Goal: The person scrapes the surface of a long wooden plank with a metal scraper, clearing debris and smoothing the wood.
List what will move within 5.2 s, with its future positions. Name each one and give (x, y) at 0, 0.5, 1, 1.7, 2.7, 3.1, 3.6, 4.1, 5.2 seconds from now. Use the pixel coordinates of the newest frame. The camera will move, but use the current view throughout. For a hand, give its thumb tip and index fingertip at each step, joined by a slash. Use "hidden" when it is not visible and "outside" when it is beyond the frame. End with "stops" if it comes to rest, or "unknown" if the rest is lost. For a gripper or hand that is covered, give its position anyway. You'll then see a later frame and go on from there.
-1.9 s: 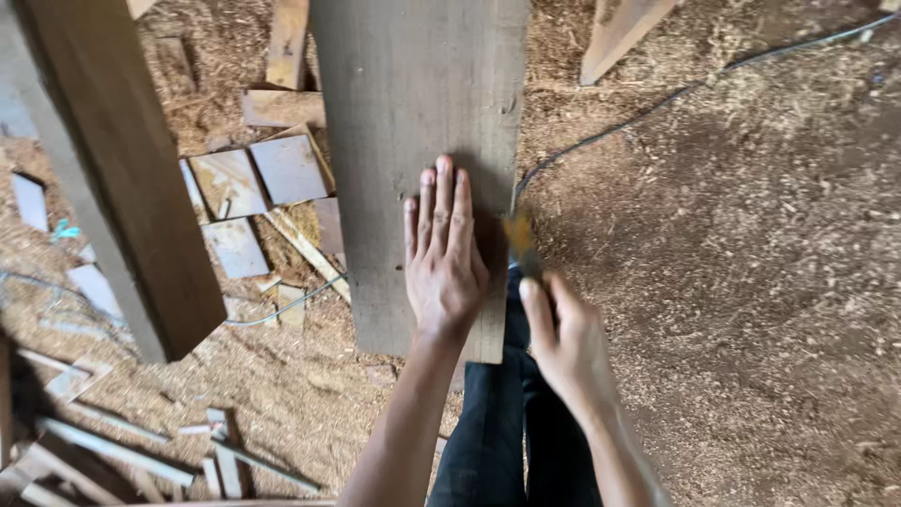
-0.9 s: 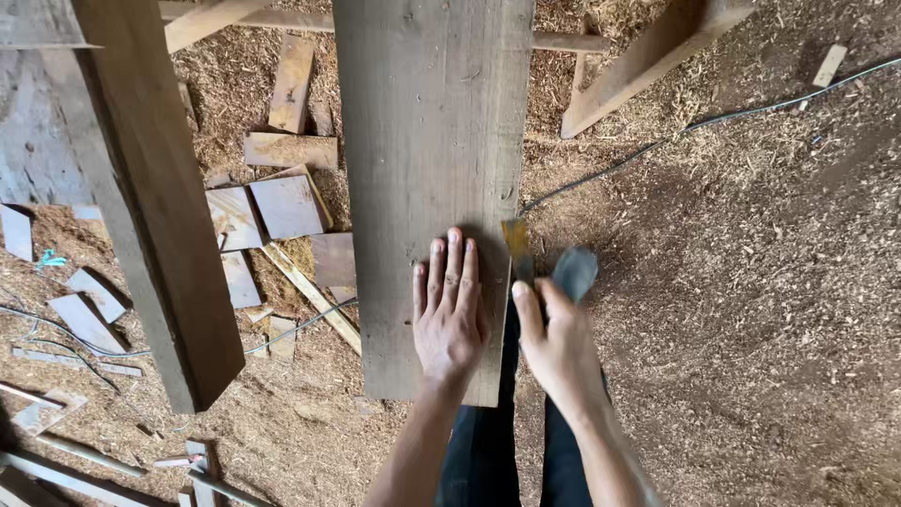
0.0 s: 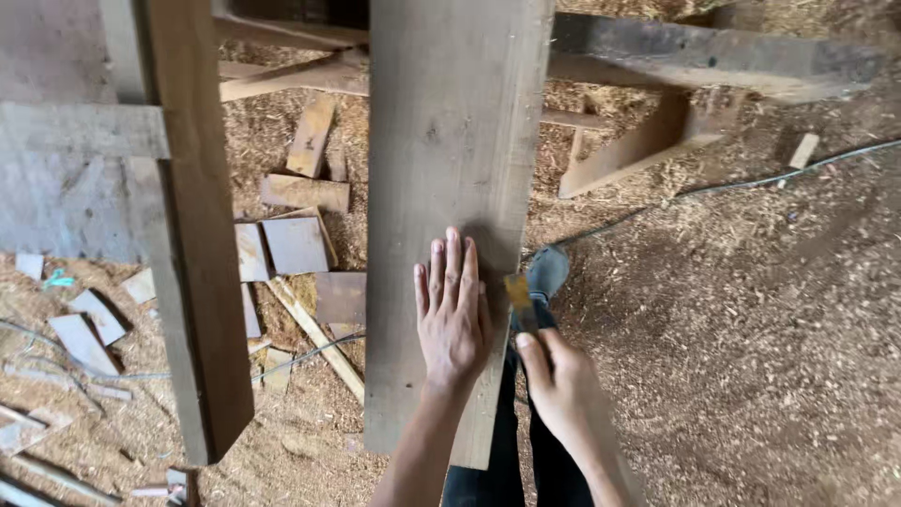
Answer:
rusty metal scraper with black handle: (528, 320) (556, 342) (526, 352) (522, 324) (527, 290) (530, 257) (530, 210) (532, 227) (544, 151)
left hand: (476, 285)/(464, 239) (472, 273)/(460, 230) (472, 277)/(461, 233) (469, 275)/(459, 231) (486, 247)/(474, 199) (485, 243)/(475, 196) (486, 242)/(476, 192) (480, 195)/(467, 147) (489, 184)/(480, 133)
right hand: (521, 330)/(519, 341) (566, 357)/(532, 337) (537, 372)/(525, 361) (533, 343)/(511, 363) (530, 319)/(520, 343) (534, 270)/(524, 292) (538, 243)/(537, 260) (532, 241)/(526, 259) (545, 175)/(535, 210)

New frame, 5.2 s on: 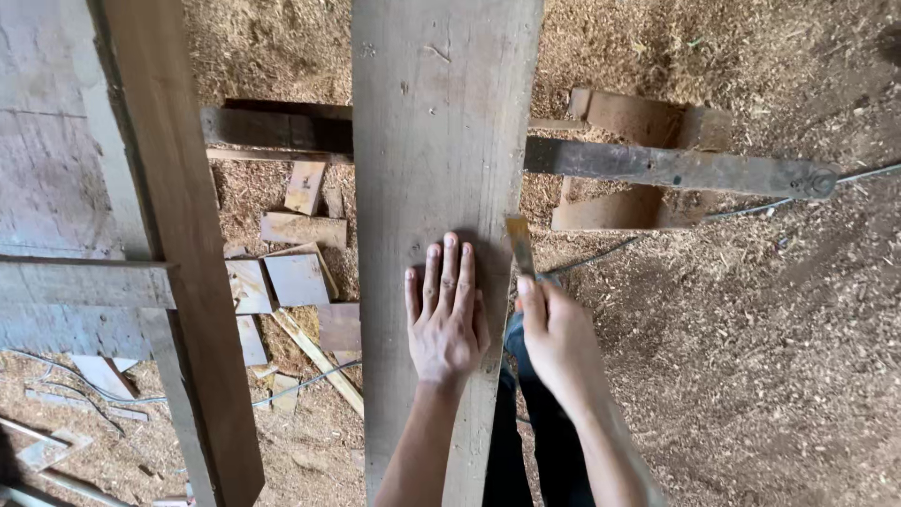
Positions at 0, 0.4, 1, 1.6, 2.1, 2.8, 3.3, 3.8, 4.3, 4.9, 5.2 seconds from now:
rusty metal scraper with black handle: (525, 262) (527, 251) (517, 315) (515, 330) (512, 356) (512, 330) (516, 306) (526, 302) (519, 305) (515, 351) (510, 394)
left hand: (474, 294)/(465, 247) (474, 295)/(464, 246) (481, 295)/(466, 246) (491, 330)/(473, 288) (485, 332)/(476, 289) (491, 334)/(473, 289) (484, 332)/(474, 287) (485, 331)/(476, 287) (485, 329)/(474, 281) (478, 341)/(472, 300) (462, 384)/(458, 344)
right hand: (526, 289)/(518, 314) (529, 284)/(523, 312) (522, 321)/(516, 341) (516, 358)/(513, 381) (518, 372)/(511, 386) (520, 354)/(511, 376) (526, 347)/(515, 367) (525, 311)/(518, 337) (527, 340)/(522, 362) (521, 372)/(514, 391) (512, 405)/(504, 419)

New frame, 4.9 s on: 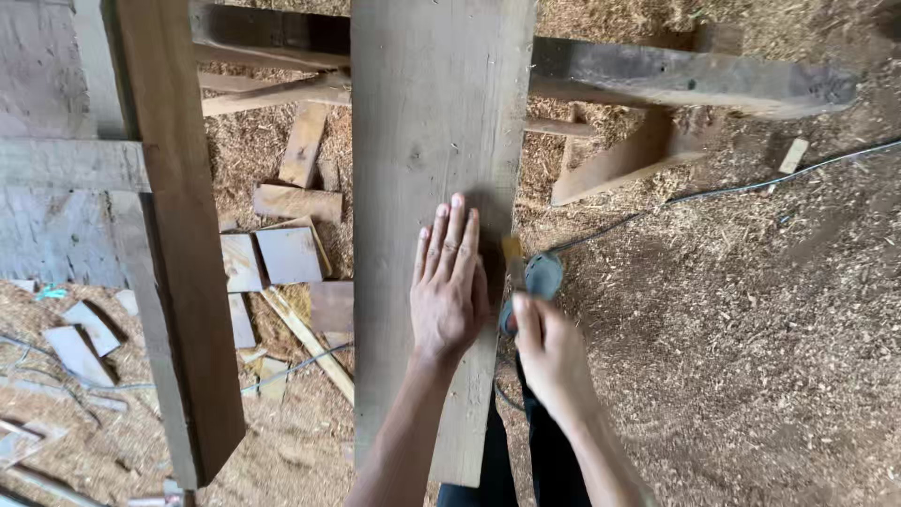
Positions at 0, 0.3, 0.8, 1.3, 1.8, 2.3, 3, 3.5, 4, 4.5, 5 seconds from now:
rusty metal scraper with black handle: (517, 280) (510, 327) (502, 344) (494, 379) (501, 344) (489, 353) (503, 305) (511, 295) (512, 240) (515, 255) (519, 252)
left hand: (478, 260)/(472, 212) (460, 308)/(456, 263) (448, 315)/(451, 272) (445, 317)/(453, 273) (444, 316)/(452, 274) (442, 315)/(450, 270) (452, 313)/(454, 269) (457, 228)/(456, 174) (461, 227)/(457, 178) (468, 226)/(468, 174) (465, 220)/(465, 170)
right hand: (523, 299)/(515, 326) (513, 336)/(504, 356) (505, 384)/(500, 401) (491, 393)/(485, 404) (492, 363)/(481, 386) (486, 385)/(475, 405) (495, 332)/(492, 359) (509, 325)/(502, 328) (510, 280)/(503, 296) (520, 284)/(515, 302) (518, 258)/(511, 277)

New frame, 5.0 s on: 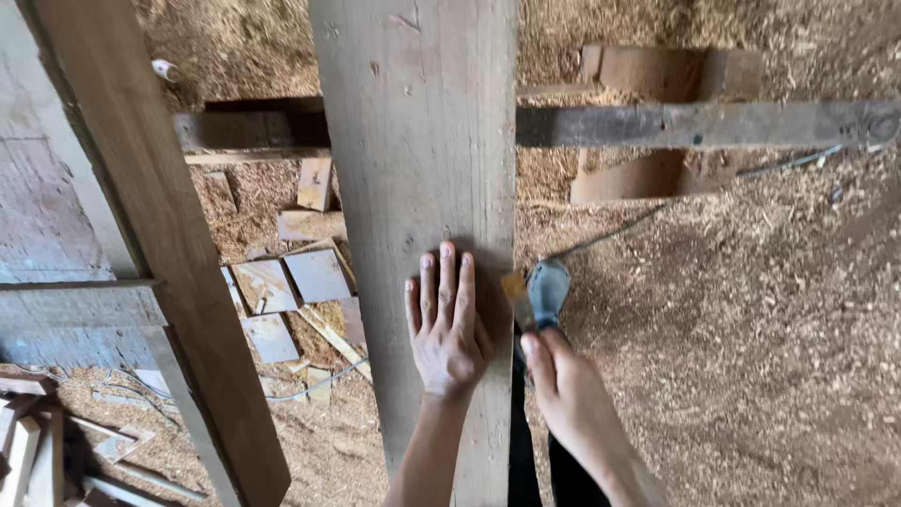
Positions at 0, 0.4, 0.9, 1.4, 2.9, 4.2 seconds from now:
rusty metal scraper with black handle: (525, 317) (524, 306) (523, 230) (530, 257) (523, 375) (512, 460)
left hand: (466, 298)/(461, 248) (465, 305)/(462, 254) (476, 269)/(463, 220) (473, 266)/(464, 218) (479, 382)/(473, 343) (456, 414)/(452, 380)
right hand: (523, 327)/(519, 339) (526, 315)/(520, 343) (531, 262)/(531, 306) (542, 284)/(551, 336) (525, 420)/(526, 436) (516, 481)/(519, 492)

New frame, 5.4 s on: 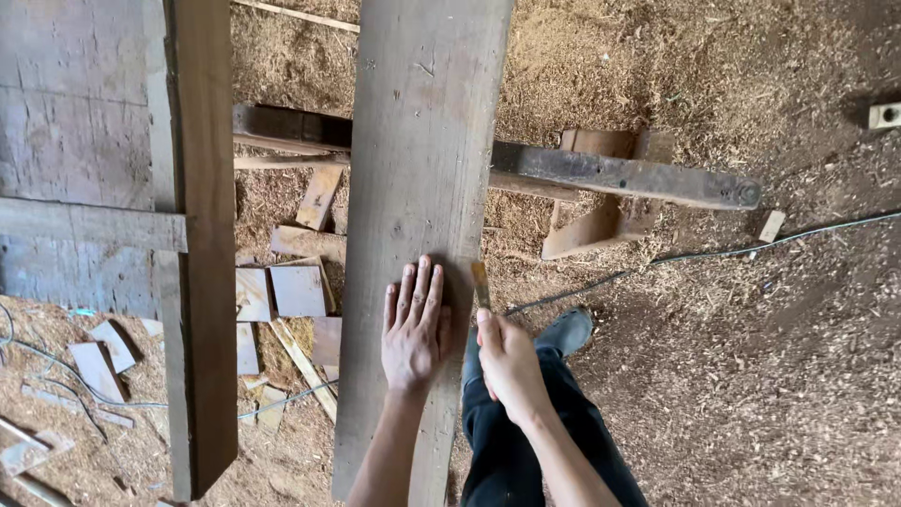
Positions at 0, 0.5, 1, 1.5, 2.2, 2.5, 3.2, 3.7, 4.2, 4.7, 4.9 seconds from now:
rusty metal scraper with black handle: (483, 297) (488, 209) (523, 169) (548, 77) (524, 63) (505, 72) (485, 89) (500, 85) (502, 110) (509, 73) (502, 77)
left hand: (443, 309)/(434, 268) (441, 309)/(433, 268) (442, 275)/(426, 244) (431, 123)/(412, 111) (422, 141)/(403, 138) (423, 143)/(406, 145) (496, 157)/(489, 168) (524, 155)/(515, 171) (526, 144)/(519, 172) (526, 148)/(521, 181) (521, 152)/(513, 183)
right hand: (482, 299)/(482, 336) (490, 231)/(488, 266) (534, 184)/(546, 220) (560, 81)/(564, 66) (548, 49)/(505, 48) (546, 41)/(496, 60) (518, 56)/(479, 96) (530, 41)/(500, 83) (527, 62)/(499, 105) (530, 37)/(500, 85) (529, 19)/(497, 66)

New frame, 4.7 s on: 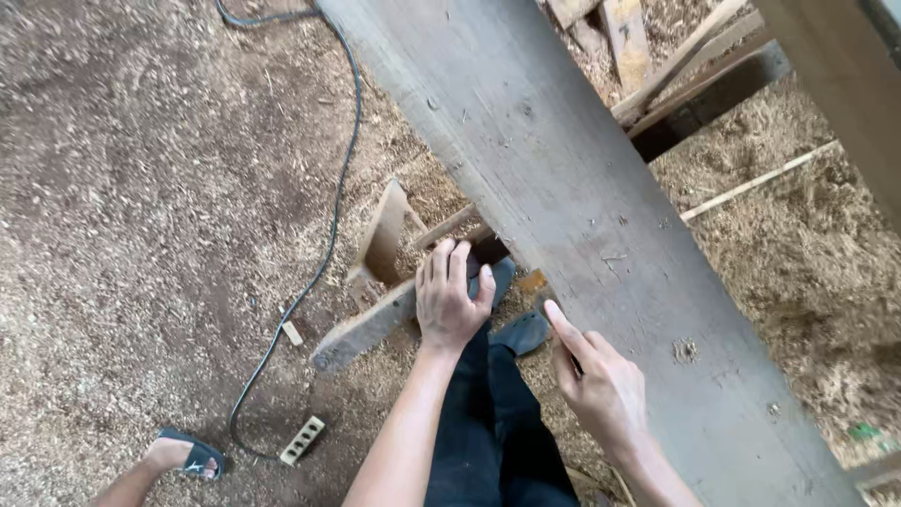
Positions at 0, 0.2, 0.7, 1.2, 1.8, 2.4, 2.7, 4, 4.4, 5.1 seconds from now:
rusty metal scraper with black handle: (545, 303) (548, 296) (567, 314) (547, 277) (539, 259) (547, 284) (532, 282) (526, 277) (527, 273) (543, 287)
left hand: (485, 262)/(465, 237) (486, 259)/(470, 231) (542, 178)/(536, 139) (546, 168)/(547, 143) (549, 164)/(554, 143) (479, 220)/(478, 230) (528, 291)/(541, 308) (551, 321)/(562, 329) (543, 308)/(557, 312) (500, 226)/(482, 237)
right hand: (551, 335)/(544, 291) (562, 345)/(559, 301) (570, 354)/(569, 310) (555, 327)/(553, 285) (548, 313)/(548, 265) (555, 322)/(565, 300) (541, 321)/(549, 303) (531, 328)/(547, 306) (525, 310)/(536, 283) (545, 324)/(556, 312)

